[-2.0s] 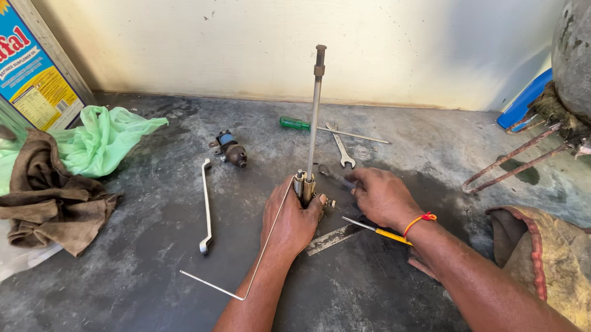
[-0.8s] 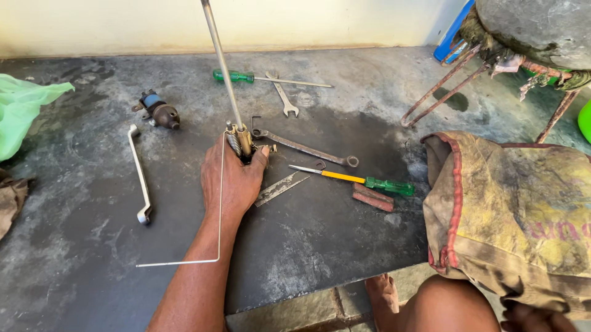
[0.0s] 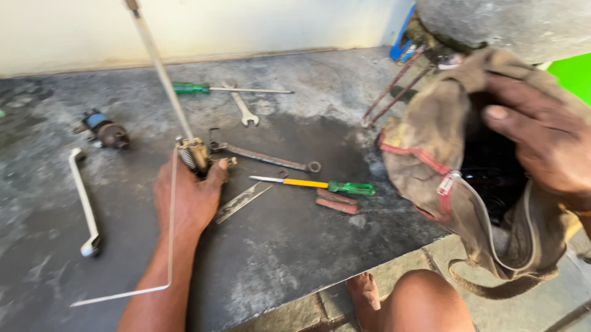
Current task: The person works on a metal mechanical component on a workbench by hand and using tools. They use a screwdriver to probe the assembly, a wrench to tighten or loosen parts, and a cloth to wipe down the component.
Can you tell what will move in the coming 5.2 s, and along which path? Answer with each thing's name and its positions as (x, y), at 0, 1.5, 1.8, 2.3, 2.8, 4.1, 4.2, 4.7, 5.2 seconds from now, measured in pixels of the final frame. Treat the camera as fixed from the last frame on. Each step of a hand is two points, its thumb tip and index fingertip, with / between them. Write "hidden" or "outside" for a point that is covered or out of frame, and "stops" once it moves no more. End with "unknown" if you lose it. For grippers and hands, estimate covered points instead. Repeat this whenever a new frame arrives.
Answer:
metal pump assembly with long tube and bent wire: (191, 145) (197, 144) (196, 146) (196, 143) (196, 143) (207, 150) stops
canvas tool bag with red trim: (489, 171) (444, 189) (403, 194) (412, 191) (459, 172) (428, 187) (424, 183) (414, 178) (417, 181)
left hand: (224, 163)/(197, 159) (224, 165)/(196, 165) (224, 163)/(199, 162) (226, 163)/(201, 164) (227, 162)/(201, 161) (425, 213)/(422, 182) (395, 240)/(388, 224) (390, 206)/(383, 196) (378, 208)/(375, 187)
right hand: (498, 118)/(484, 92) (419, 137)/(396, 153) (390, 174)/(371, 167) (416, 207)/(416, 199) (432, 131)/(427, 135) (379, 145)/(375, 171) (382, 145)/(378, 168) (405, 166)/(395, 163) (402, 183)/(398, 171)

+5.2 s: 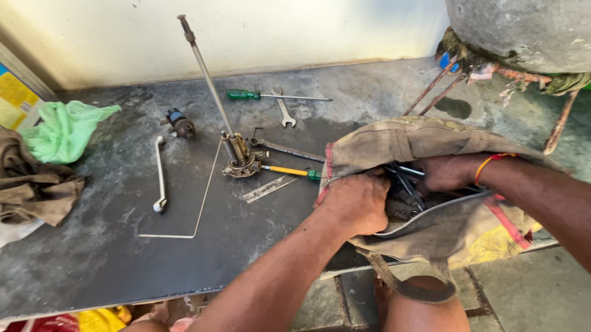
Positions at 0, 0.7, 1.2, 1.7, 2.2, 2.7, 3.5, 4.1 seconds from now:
canvas tool bag with red trim: (434, 194) (427, 177) (434, 179) (445, 171) (445, 177) (471, 180) (493, 182) (460, 181)
left hand: (378, 209)/(381, 191) (369, 214)/(371, 201) (366, 207)/(369, 192) (370, 206)/(375, 193) (378, 192)/(386, 168) (468, 265)/(462, 203) (483, 264)/(465, 208) (332, 236)/(330, 223)
right hand: (423, 196)/(423, 184) (418, 155)/(419, 145) (416, 158)/(414, 149) (434, 147)/(432, 139) (428, 151)/(426, 140) (455, 168)/(454, 154) (500, 221)/(496, 197) (354, 147)/(348, 136)

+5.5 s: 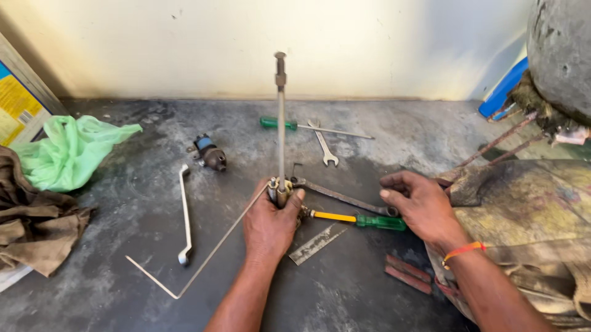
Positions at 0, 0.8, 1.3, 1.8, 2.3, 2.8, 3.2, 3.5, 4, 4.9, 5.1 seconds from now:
silver open-ended wrench: (322, 143) (347, 159) (351, 178) (311, 167) (320, 187) (320, 207) (308, 215) (277, 234) (326, 196) (310, 209) (309, 211)
right hand: (384, 193)/(382, 183) (363, 167)/(365, 160) (367, 146)/(365, 142) (331, 147)/(335, 137) (347, 170)/(338, 170) (353, 193)/(338, 195) (338, 200)/(326, 200) (284, 219)/(281, 215) (350, 180)/(344, 175) (340, 193)/(322, 197) (333, 196)/(319, 199)

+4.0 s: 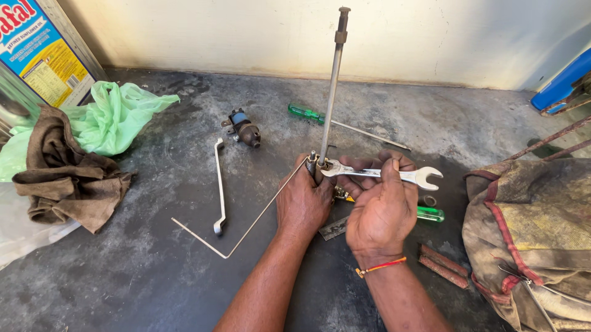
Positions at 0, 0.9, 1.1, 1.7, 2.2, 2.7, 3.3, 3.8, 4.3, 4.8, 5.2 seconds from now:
silver open-ended wrench: (379, 173) (367, 184) (368, 186) (367, 178) (366, 176) (358, 178) (377, 146) (365, 141) (368, 145) (367, 151) (396, 136)
left hand: (333, 174)/(316, 166) (328, 178)/(314, 163) (329, 177)/(314, 165) (331, 175)/(317, 165) (331, 175)/(318, 162) (331, 174)/(316, 163) (334, 170)/(318, 171) (337, 172)/(325, 158) (336, 173)/(326, 156) (334, 173)/(325, 157) (338, 168)/(320, 172)
right hand: (394, 162)/(386, 157) (384, 174)/(362, 178) (377, 177)/(359, 179) (370, 167)/(359, 170) (367, 163)/(354, 166) (348, 167)/(340, 168) (388, 127)/(375, 136) (371, 123)/(359, 131) (371, 126)/(358, 135) (369, 133)/(360, 139) (398, 116)/(384, 118)

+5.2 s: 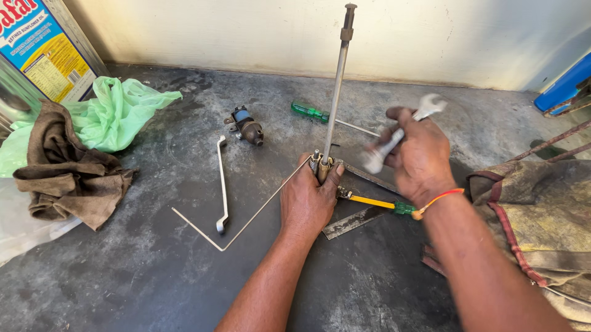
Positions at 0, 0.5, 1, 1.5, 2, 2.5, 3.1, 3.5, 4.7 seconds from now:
silver open-ended wrench: (400, 135) (411, 149) stops
dark rusty ring spanner: (377, 182) (377, 182) (377, 182) (359, 165) (389, 147) (435, 172) stops
small black Allen key: (333, 146) (333, 146) (333, 146) (333, 146) (333, 146) (342, 148) (350, 165) hidden hidden
tiny dark screw: hidden hidden hidden hidden (322, 154) (322, 154) (322, 154) (324, 152) (336, 175)
left hand: (341, 167)/(323, 171) (336, 181)/(316, 153) (330, 183)/(320, 163) (332, 186)/(320, 167) (321, 190)/(319, 169) (340, 222)/(316, 161) (301, 211)/(303, 168) (283, 166)/(281, 148) (333, 179)/(335, 178)
right hand: (401, 115)/(388, 117) (408, 149)/(412, 137) (369, 150)/(368, 140) (354, 178)/(355, 161) (392, 155)/(390, 148) (348, 180)/(340, 164) (364, 167)/(364, 165) (332, 155)/(331, 149) (346, 174)/(343, 171)

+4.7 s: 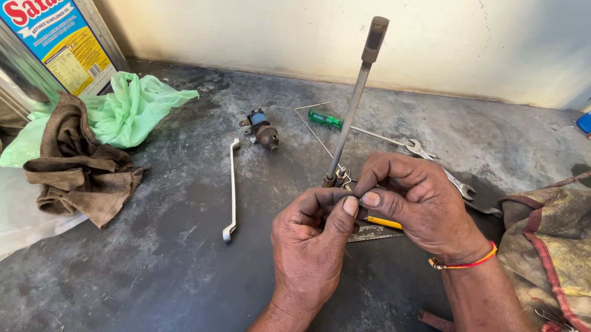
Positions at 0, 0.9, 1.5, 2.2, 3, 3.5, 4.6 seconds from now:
canvas tool bag with red trim: (554, 258) (554, 258) (554, 258) (554, 258) outside (587, 272) outside
small black Allen key: hidden (351, 184) (353, 185) (358, 189) (364, 192) stops
left hand: (352, 202)/(355, 200) (339, 203)/(349, 200) (353, 209)/(358, 196) (349, 200)/(352, 197) (390, 272)/(376, 259) (384, 273)/(378, 258) (286, 177)/(285, 177)
right hand: (368, 199)/(365, 194) (374, 197)/(371, 185) (375, 203)/(373, 189) (367, 198)/(361, 191) (567, 305)/(557, 307) (507, 252)/(499, 252) outside/(590, 295)

